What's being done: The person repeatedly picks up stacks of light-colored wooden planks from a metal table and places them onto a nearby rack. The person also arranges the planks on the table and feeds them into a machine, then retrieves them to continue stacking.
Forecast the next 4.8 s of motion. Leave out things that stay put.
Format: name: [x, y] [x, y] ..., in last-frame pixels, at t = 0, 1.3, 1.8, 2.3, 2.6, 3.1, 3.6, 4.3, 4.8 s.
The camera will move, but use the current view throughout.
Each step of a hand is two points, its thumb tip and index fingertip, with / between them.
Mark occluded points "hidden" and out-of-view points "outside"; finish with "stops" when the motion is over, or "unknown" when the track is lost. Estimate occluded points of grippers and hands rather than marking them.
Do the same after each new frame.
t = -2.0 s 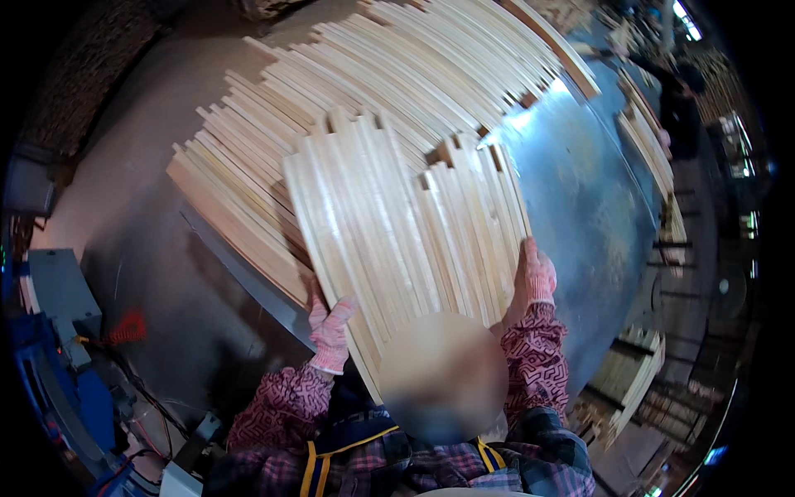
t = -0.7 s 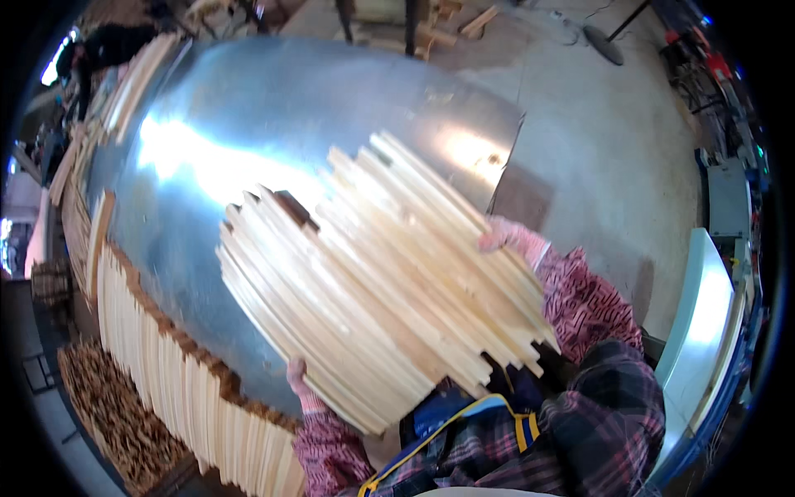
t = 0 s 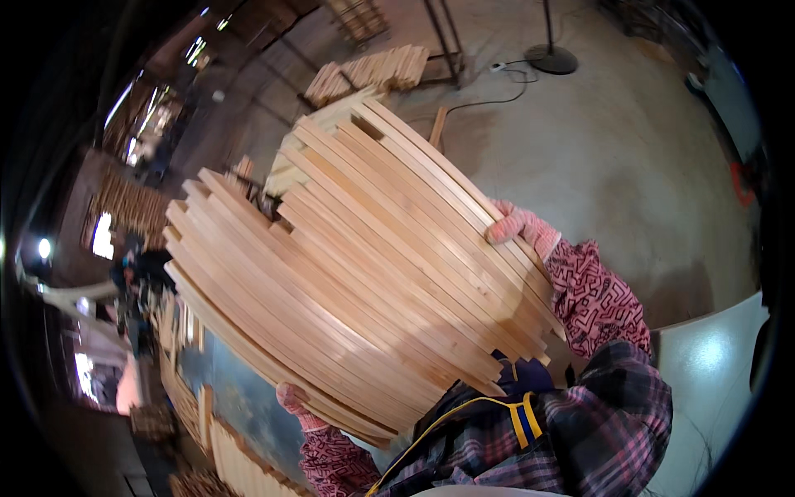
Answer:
large bundle of wooden strips: [354, 273] [576, 61] [663, 227] [493, 354] [508, 327] [491, 319] [521, 313] [507, 327] [507, 327]
small bunch of narrow wooden strips: hidden hidden hidden hidden [442, 393] outside [400, 481] stops
wide tan wooden plank: hidden hidden hidden [559, 211] [536, 202] [496, 169] [487, 164] [424, 118] [325, 346]
wide pale wooden plank: hidden hidden hidden [366, 271] [366, 271] [366, 271] [367, 268] [308, 217] [287, 277]
left hand: [282, 383]/[295, 368] [454, 82]/[465, 72] [597, 71]/[615, 84] [515, 216]/[544, 214] [521, 199]/[553, 187] [432, 181]/[455, 159] [456, 253]/[491, 229] [399, 111]/[424, 116] [343, 215]/[360, 211]
right hand: [494, 238]/[462, 208] [670, 156]/[673, 117] [578, 340]/[604, 342] [412, 380]/[416, 425] [423, 336]/[431, 404] [383, 476]/outside [434, 312]/[458, 357] [383, 300]/[413, 288] [328, 369]/[361, 364]

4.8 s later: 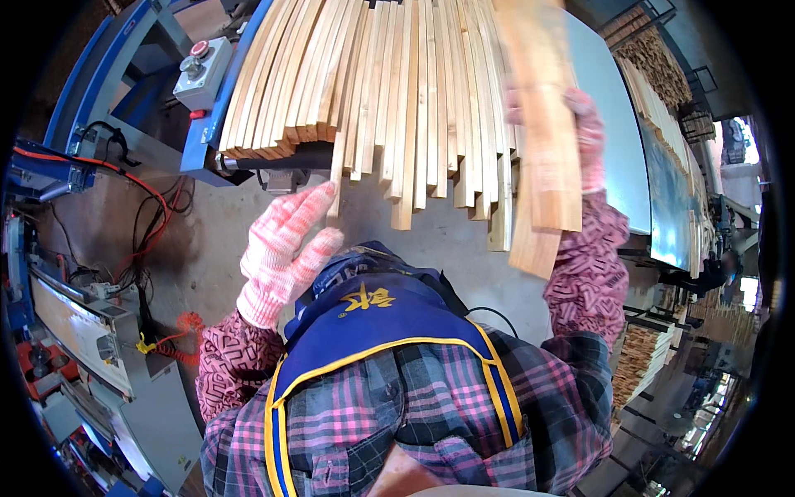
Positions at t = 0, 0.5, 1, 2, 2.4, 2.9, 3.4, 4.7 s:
large bundle of wooden strips: [397, 99] [397, 99] [415, 95] [400, 95] [400, 95] [400, 95] [400, 95] [408, 92]
wide tan wooden plank: [547, 112] [575, 124] [563, 123] [561, 109] [557, 97] [571, 119] stops
wide pale wooden plank: [528, 162] [587, 129] [578, 129] [572, 110] [574, 113] [577, 119] [581, 125] [581, 125]
pinkish wooden plank: hidden hidden hidden [434, 99] [436, 100] [471, 94] [463, 111] hidden
left hand: [336, 243]/[325, 197] [396, 242]/[365, 224] [417, 152]/[416, 148] [420, 215]/[427, 214] [466, 208]/[439, 200] [471, 225]/[449, 192] [416, 201]/[408, 172] [413, 177]/[413, 145]
right hand: [562, 88]/[529, 82] [575, 139]/[595, 126] [562, 142]/[583, 121] [559, 152]/[576, 122] [544, 103]/[559, 79] [471, 69]/[444, 86] [469, 63]/[430, 87] [515, 110]/[511, 95]

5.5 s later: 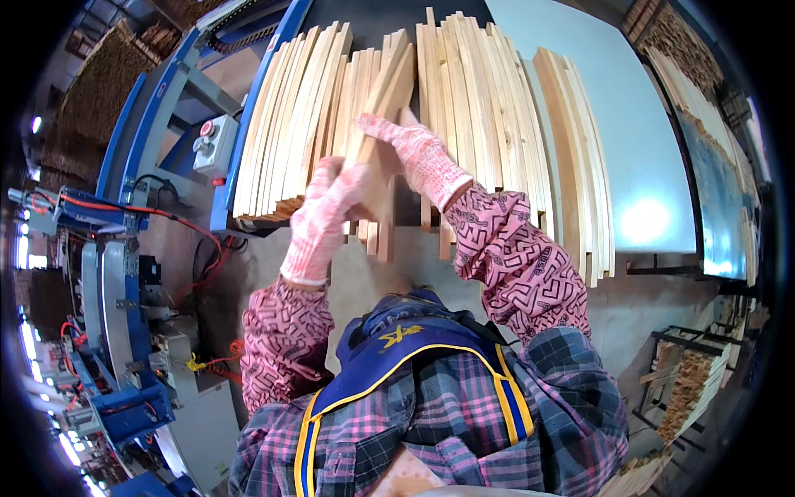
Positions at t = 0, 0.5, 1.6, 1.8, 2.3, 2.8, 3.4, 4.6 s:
large bundle of wooden strips: [416, 124] [416, 124] [416, 124] [416, 124] [398, 138] [321, 155] [321, 155] [350, 153]
light wooden strip: [385, 124] [402, 124] [407, 129] hidden hidden hidden hidden hidden
reddish wooden plank: hidden hidden hidden hidden [433, 134] [452, 108] [520, 114] [566, 155]
left hand: [355, 170]/[343, 157] [399, 203]/[376, 164] [378, 217]/[366, 182] [427, 227]/[426, 179] [415, 223]/[414, 187] [432, 199]/[428, 160] [439, 206]/[419, 186] [413, 247]/[402, 217]
right hand: [370, 121]/[378, 117] [401, 145]/[393, 141] [435, 109]/[447, 120] [473, 117]/[475, 118] [467, 139]/[468, 134] [458, 135]/[453, 126] [523, 154]/[514, 139] [417, 184]/[431, 138]

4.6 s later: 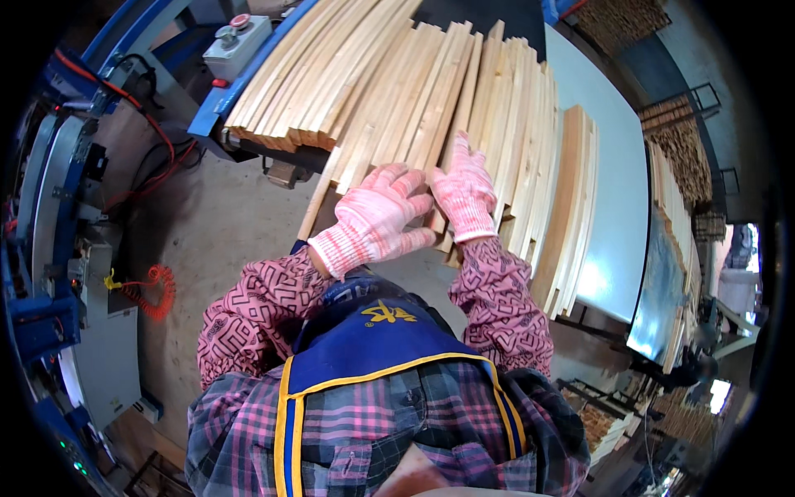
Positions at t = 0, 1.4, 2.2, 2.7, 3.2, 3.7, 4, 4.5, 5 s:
large bundle of wooden strips: [416, 112] [409, 100] [389, 82] [389, 92] [402, 92] [413, 91] [431, 101] stops
red crayon: [220, 83] [222, 89] [367, 101] [485, 134] [450, 117] [431, 101] [570, 188] [595, 342] [590, 321]
left hand: [422, 231]/[418, 196] [225, 92]/[217, 82] [299, 131]/[296, 108] [298, 133]/[288, 94] [297, 162]/[287, 100] [280, 154]/[282, 93] [494, 168]/[506, 139] [579, 209]/[560, 189] [576, 212]/[570, 195]
right hand: [439, 170]/[469, 134] [472, 130]/[493, 100] [309, 111]/[308, 109] [487, 131]/[492, 131] [454, 113]/[461, 128] [434, 96]/[438, 105] [577, 201]/[562, 201] [602, 348]/[592, 331] [599, 331]/[589, 313]

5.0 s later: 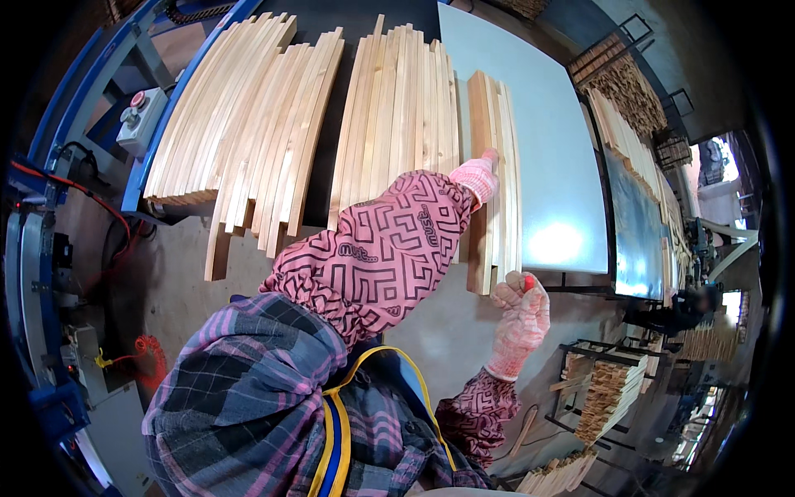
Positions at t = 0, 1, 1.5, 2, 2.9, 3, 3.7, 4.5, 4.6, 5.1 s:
large bundle of wooden strips: [311, 130] [311, 130] [311, 130] [311, 130] [271, 122] [269, 120] [258, 119] outside stops
reddish wooden plank: [481, 180] [335, 135] [354, 128] [298, 133] [322, 124] [322, 124] hidden hidden hidden hidden
red crayon: [529, 283] [444, 190] [352, 151] [273, 296] [332, 130] [327, 126] [251, 137] [171, 158] [179, 168] [160, 163]
left hand: [494, 178]/[485, 163] [336, 111]/[341, 103] [355, 98]/[360, 86] [298, 67]/[309, 49] [298, 235]/[318, 197] [296, 237]/[315, 199] [313, 234]/[319, 203] [144, 121]/[140, 98] [146, 123]/[142, 100] [156, 229]/[164, 204]
right hand: [540, 292]/[527, 276] [467, 198]/[450, 189] [378, 157]/[370, 154] [287, 300]/[293, 297] [343, 134]/[354, 125] [341, 131]/[350, 123] [302, 98]/[317, 100] [187, 164]/[196, 161] [200, 178]/[207, 170] [153, 213]/[168, 184]

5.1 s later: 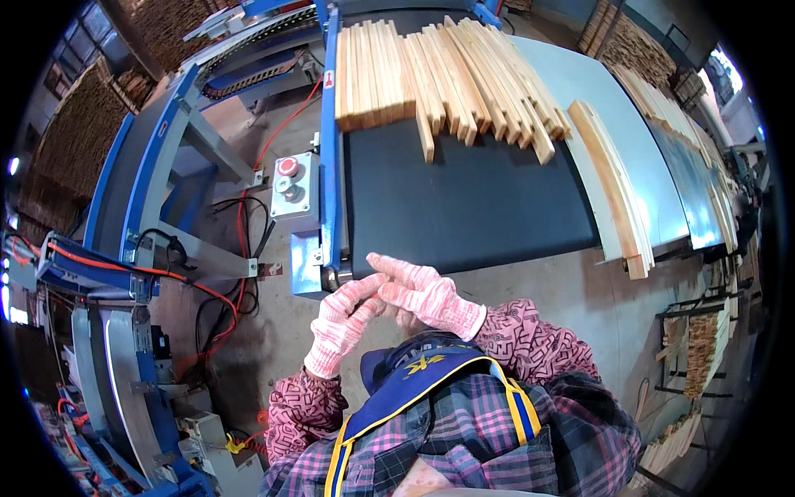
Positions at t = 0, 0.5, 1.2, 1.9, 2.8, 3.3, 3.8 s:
red crayon: [353, 233] [305, 233] [353, 235] hidden hidden hidden hidden
left hand: [378, 303]/[379, 276] [303, 240]/[291, 234] [443, 278]/[424, 254] [667, 354]/[666, 352] [698, 226]/[695, 221] [674, 165]/[669, 162] [659, 129]/[654, 127]
right hand: [382, 287]/[374, 254] [394, 308]/[391, 283] [515, 330]/[509, 303] [639, 351]/[637, 347] [696, 231]/[692, 226] [676, 170]/[670, 168] [653, 124]/[656, 117]

